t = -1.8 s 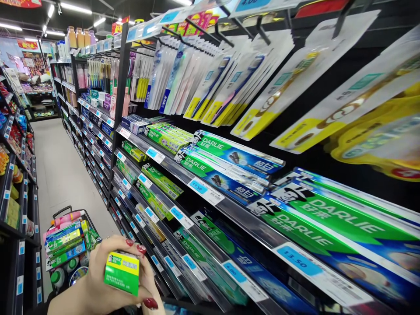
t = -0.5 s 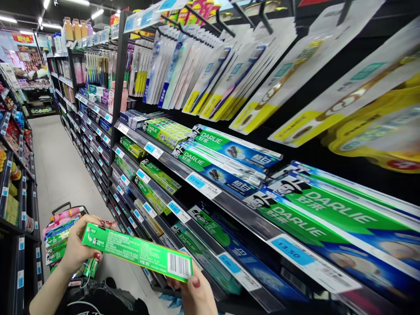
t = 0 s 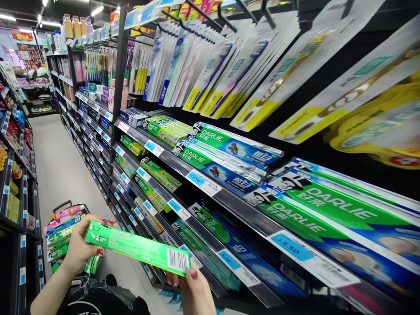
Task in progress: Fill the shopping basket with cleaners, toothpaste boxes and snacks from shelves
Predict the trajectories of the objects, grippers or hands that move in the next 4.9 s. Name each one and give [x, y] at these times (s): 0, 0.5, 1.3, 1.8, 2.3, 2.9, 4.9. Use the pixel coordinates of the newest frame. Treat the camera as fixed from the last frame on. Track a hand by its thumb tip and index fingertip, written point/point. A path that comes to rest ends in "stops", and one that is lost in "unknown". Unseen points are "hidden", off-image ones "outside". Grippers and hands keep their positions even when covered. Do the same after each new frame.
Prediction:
green and yellow Darlie toothpaste box: [138, 249] [140, 252] [140, 259] [139, 260] [139, 258] [142, 255] [126, 229]
left hand: [107, 255]/[100, 224] [103, 262]/[100, 226] [96, 272]/[98, 231] [93, 270]/[97, 229] [94, 266]/[97, 228] [104, 268]/[102, 232] [101, 217]/[94, 210]
right hand: [190, 263]/[175, 279] [192, 268]/[173, 268] [201, 283]/[173, 250] [200, 287]/[171, 254] [199, 286]/[172, 252] [192, 262]/[168, 245] unknown

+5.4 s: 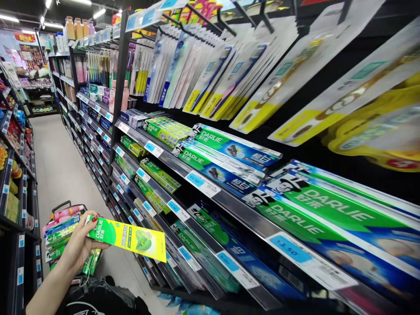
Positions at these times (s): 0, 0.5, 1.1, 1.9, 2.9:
green and yellow Darlie toothpaste box: [127, 238] [128, 235] [136, 242] [135, 243] [136, 255]
left hand: [100, 218]/[97, 216] [101, 217]/[101, 217] [101, 222]/[107, 218] [99, 222]/[105, 220] [99, 223]/[108, 225]

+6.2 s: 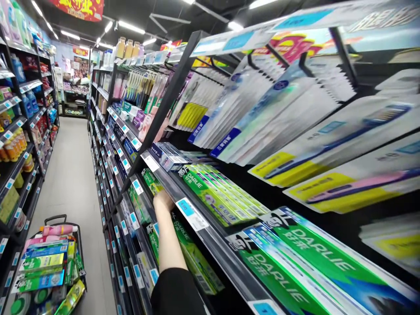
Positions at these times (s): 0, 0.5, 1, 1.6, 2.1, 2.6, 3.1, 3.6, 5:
green and yellow Darlie toothpaste box: [154, 185] [151, 182] [114, 252] outside outside outside outside outside hidden
right hand: [155, 191]/[161, 191] [149, 188]/[155, 189] [140, 262]/[142, 258] unknown

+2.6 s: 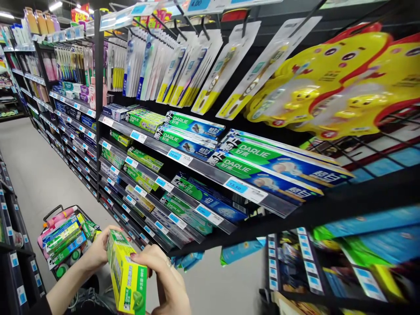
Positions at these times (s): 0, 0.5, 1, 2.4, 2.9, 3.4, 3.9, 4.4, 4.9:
green and yellow Darlie toothpaste box: [125, 270] [121, 266] [128, 265] [132, 276] [130, 280] [128, 274] [121, 245] [130, 247] [132, 249]
left hand: [125, 260]/[121, 231] [122, 259]/[117, 231] [119, 259]/[115, 230] [138, 295]/[133, 262] [137, 297]/[131, 264] [131, 288]/[122, 254] [96, 227]/[88, 219] [93, 227]/[97, 218] [92, 229]/[99, 221]
right hand: [120, 287]/[129, 262] [114, 288]/[126, 257] [128, 290]/[142, 256] unknown

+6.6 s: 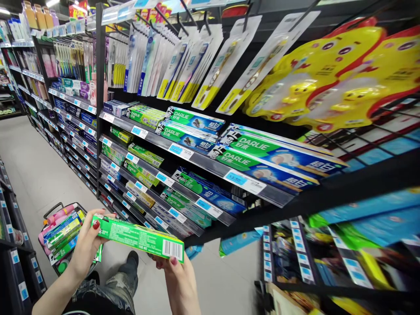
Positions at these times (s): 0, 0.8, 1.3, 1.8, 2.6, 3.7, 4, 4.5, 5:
green and yellow Darlie toothpaste box: [137, 238] [139, 243] [139, 244] [140, 247] [139, 255] [131, 250] [133, 261] [128, 257] [123, 255]
left hand: [98, 218]/[104, 212] [97, 223]/[103, 215] [98, 223]/[104, 215] [100, 228]/[106, 220] [106, 229]/[108, 225] [97, 231]/[101, 220] [94, 245]/[97, 229] [98, 226]/[103, 213] [111, 225]/[114, 224]
right hand: [173, 252]/[162, 247] [175, 263]/[168, 253] [176, 261]/[165, 252] [177, 265]/[163, 244] [179, 261]/[175, 286] [165, 276]/[158, 246] [161, 285]/[161, 252] [147, 281]/[154, 266] [125, 274]/[126, 261]

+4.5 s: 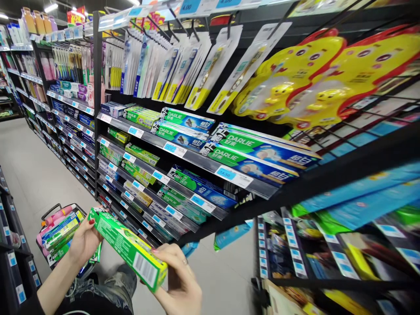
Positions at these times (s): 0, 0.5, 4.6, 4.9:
left hand: [97, 220]/[101, 208] [109, 221]/[113, 219] [81, 255]/[78, 258] [78, 239]/[76, 240]
right hand: [144, 267]/[150, 253] [123, 261]/[124, 248] [120, 141]/[123, 142] unknown

